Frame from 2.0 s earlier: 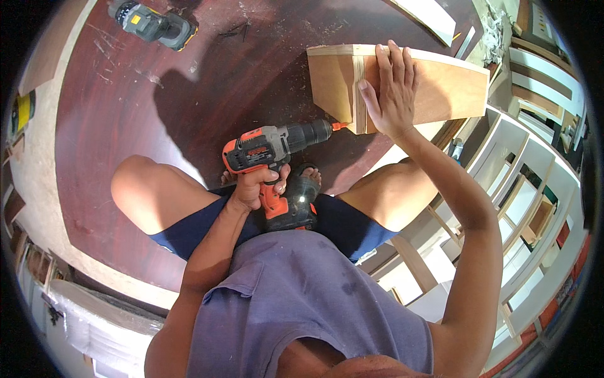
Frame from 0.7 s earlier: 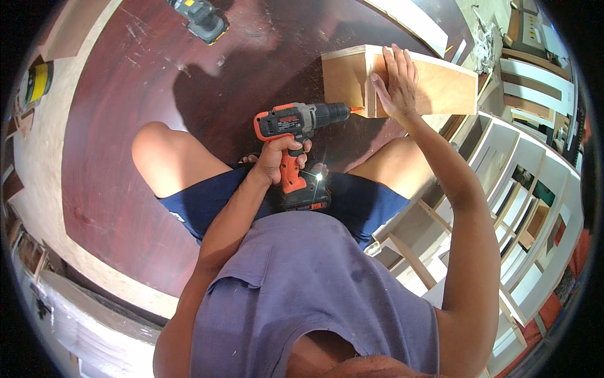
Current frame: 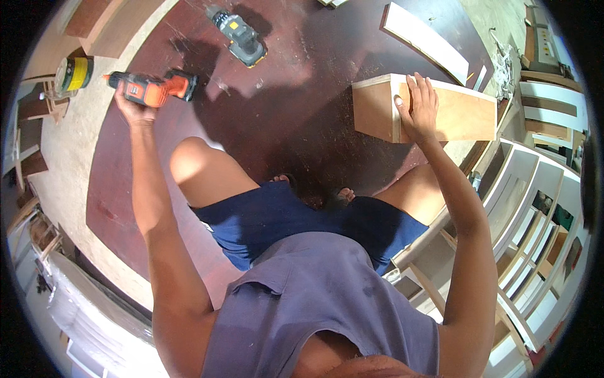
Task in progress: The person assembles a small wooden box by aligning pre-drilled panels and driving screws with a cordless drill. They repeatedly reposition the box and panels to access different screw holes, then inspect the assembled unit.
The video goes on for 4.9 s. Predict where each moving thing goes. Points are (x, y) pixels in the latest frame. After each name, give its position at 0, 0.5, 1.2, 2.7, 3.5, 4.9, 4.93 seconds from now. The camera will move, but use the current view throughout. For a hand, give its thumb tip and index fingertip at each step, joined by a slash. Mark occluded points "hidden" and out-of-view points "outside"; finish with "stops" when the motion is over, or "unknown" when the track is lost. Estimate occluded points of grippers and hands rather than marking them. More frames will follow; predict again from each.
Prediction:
orange and black cordless drill: (149, 90) (164, 113) stops
gray and yellow cordless drill: (239, 36) (239, 36) (237, 30) (317, 157) (315, 156) (317, 151) (318, 150)
small dark screw: hidden hidden hidden (367, 133) (373, 137) (383, 134) (382, 134)
left hand: (118, 84)/(134, 74) (140, 107)/(143, 101) (248, 32)/(220, 25) (317, 171)/(323, 155) (314, 169)/(324, 153) stops
right hand: (398, 98)/(410, 76) (315, 72)/(319, 70) (312, 134)/(315, 126) (375, 129)/(369, 125) (379, 134)/(371, 131) (392, 150)/(383, 152) (403, 142)/(397, 143)

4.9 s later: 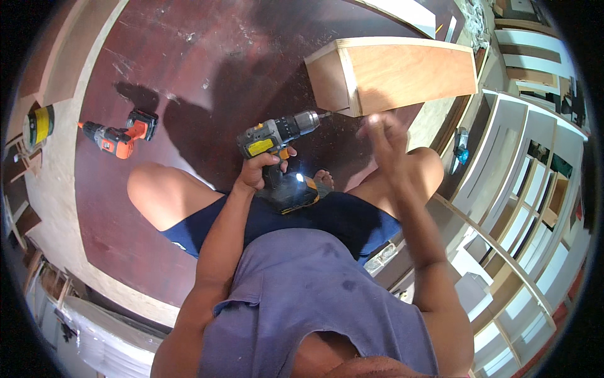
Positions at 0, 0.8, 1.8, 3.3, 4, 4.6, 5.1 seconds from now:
gray and yellow cordless drill: (268, 145) (268, 157) (267, 155) (271, 138) (174, 91) (168, 78) (157, 70)
plywood box with white interior: (390, 76) (390, 76) (390, 76) (390, 76) (390, 76) (402, 61) (427, 35)
small dark screw: (341, 111) (338, 107) (342, 98) (344, 107) (346, 105) (372, 79) (525, 98)
left hand: (275, 159)/(285, 139) (279, 173)/(285, 154) (278, 171)/(283, 155) (277, 151)/(293, 140) (196, 81)/(187, 75) (179, 69)/(180, 64) (169, 56)/(173, 55)
right hand: (367, 115)/(361, 117) (352, 72)/(352, 46) (352, 73)/(351, 52) (343, 74)/(340, 47) (378, 66)/(394, 59) (393, 70)/(384, 59) (519, 97)/(520, 64)

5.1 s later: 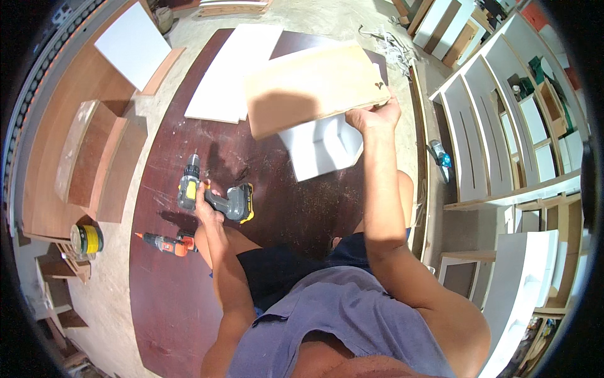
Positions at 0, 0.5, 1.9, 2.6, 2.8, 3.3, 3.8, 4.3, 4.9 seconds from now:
gray and yellow cordless drill: (196, 192) (164, 145) (494, 99) (445, 71) (410, 79) (407, 87) (158, 127) (217, 213) (209, 212)
plywood box with white interior: (319, 109) (319, 122) (396, 138) (396, 138) (396, 138) (396, 138) (311, 113) (323, 115) (314, 120)
small dark screw: (379, 86) (389, 132) hidden hidden hidden hidden (388, 131) stops
left hand: (202, 182)/(204, 182) (183, 159)/(172, 130) (389, 94)/(381, 88) (417, 117)/(404, 104) (422, 118)/(408, 107) (409, 117)/(393, 103) (137, 154)/(155, 117) (200, 198)/(205, 200) (200, 201)/(197, 202)
right hand: (387, 87)/(372, 70) (387, 132)/(366, 109) (412, 52)/(412, 35) (452, 71)/(430, 54) (463, 84)/(442, 59) (452, 85)/(435, 66) (372, 131)/(371, 115) (383, 128)/(381, 104) (365, 80)/(373, 70)

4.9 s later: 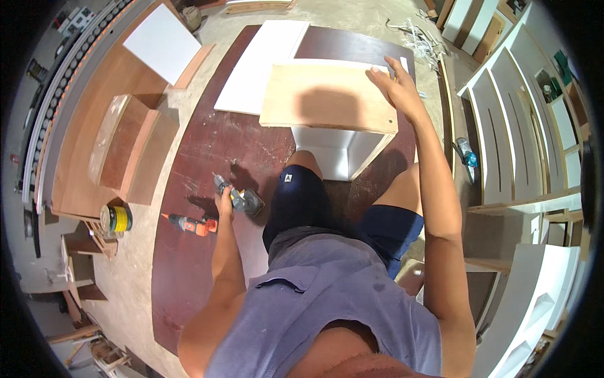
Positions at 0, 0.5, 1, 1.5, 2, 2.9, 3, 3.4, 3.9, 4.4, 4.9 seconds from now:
gray and yellow cordless drill: (235, 197) (247, 193) stops
plywood box with white interior: (330, 113) (351, 114) (398, 140) (397, 146) (361, 131) (364, 146) (365, 149) (364, 149) (380, 137) (365, 116) (365, 116)
narrow plywood panel with one white face: (335, 62) (335, 62) (335, 62) (335, 62) (335, 62) (350, 59) (352, 57) (357, 49) (389, 3) (402, 128) (375, 140)
left hand: (227, 186)/(225, 188) (306, 79)/(313, 75) (374, 114)/(363, 99) (321, 132)/(312, 123) (288, 115)/(279, 107) (320, 102)/(314, 85) (324, 105)/(323, 81) (326, 102)/(330, 84) (313, 48)/(339, 61) (241, 135)/(293, 140) (300, 137)/(301, 138)
right hand: (374, 74)/(387, 65) (387, 71)/(407, 78) (478, 130)/(463, 138) (472, 154)/(459, 154) (433, 132)/(414, 133) (434, 146)/(442, 150) (435, 150)/(443, 154) (436, 154)/(443, 157) (435, 137)/(443, 141) (432, 136)/(419, 125) (414, 162)/(407, 155)

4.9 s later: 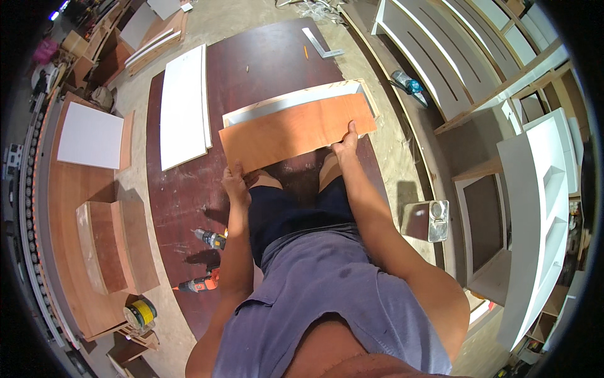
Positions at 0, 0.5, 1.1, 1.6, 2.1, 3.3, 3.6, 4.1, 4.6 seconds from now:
plywood box with white interior: (294, 102) (294, 102) (294, 102) (294, 102) (294, 102) (294, 102) (294, 102) (294, 102) (308, 113)
narrow plywood panel with one white face: (298, 131) (303, 129) (299, 120) (300, 120) (301, 121) (298, 121) (302, 126) (304, 117) (302, 114)
left hand: (238, 160)/(240, 159) (244, 158)/(248, 158) (239, 151)/(246, 149) (239, 150)/(247, 145) (244, 144)/(248, 144) (231, 146)/(246, 147) (231, 150)/(220, 156) (271, 153)/(269, 105) (264, 152)/(271, 105)
right hand: (354, 120)/(345, 116) (356, 118)/(347, 117) (353, 108)/(347, 108) (354, 108)/(347, 108) (354, 109)/(347, 110) (354, 110)/(347, 110) (355, 112)/(346, 110) (350, 111)/(342, 110) (344, 112)/(335, 113)

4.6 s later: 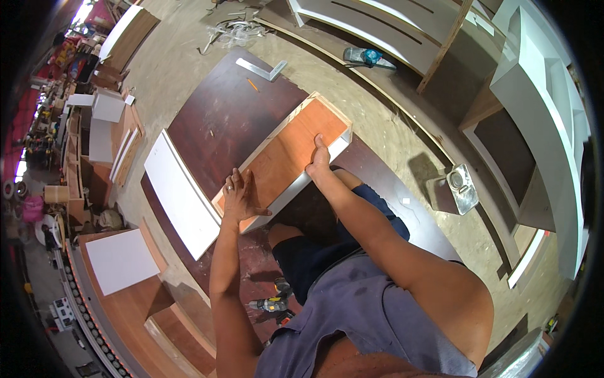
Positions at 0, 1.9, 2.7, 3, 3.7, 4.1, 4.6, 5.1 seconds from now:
plywood box with white interior: (283, 165) (270, 154) (256, 152) (262, 140) (273, 145) (278, 143) (278, 146) (269, 149)
narrow plywood panel with one white face: (281, 159) (249, 130) (235, 176) (257, 173) (288, 166) (296, 163) (296, 164) (295, 150)
left hand: (268, 216)/(248, 171) (247, 157)/(245, 130) (234, 175)/(234, 171) (278, 163)/(268, 173) (268, 208)/(249, 199) (260, 201)/(258, 199) (270, 207)/(264, 206) (295, 206)/(276, 197)
right hand: (318, 133)/(313, 135) (256, 122)/(257, 124) (218, 166)/(228, 163) (248, 171)/(256, 165) (297, 169)/(285, 160) (339, 107)/(332, 105) (333, 106)/(334, 105) (293, 182)/(274, 172)

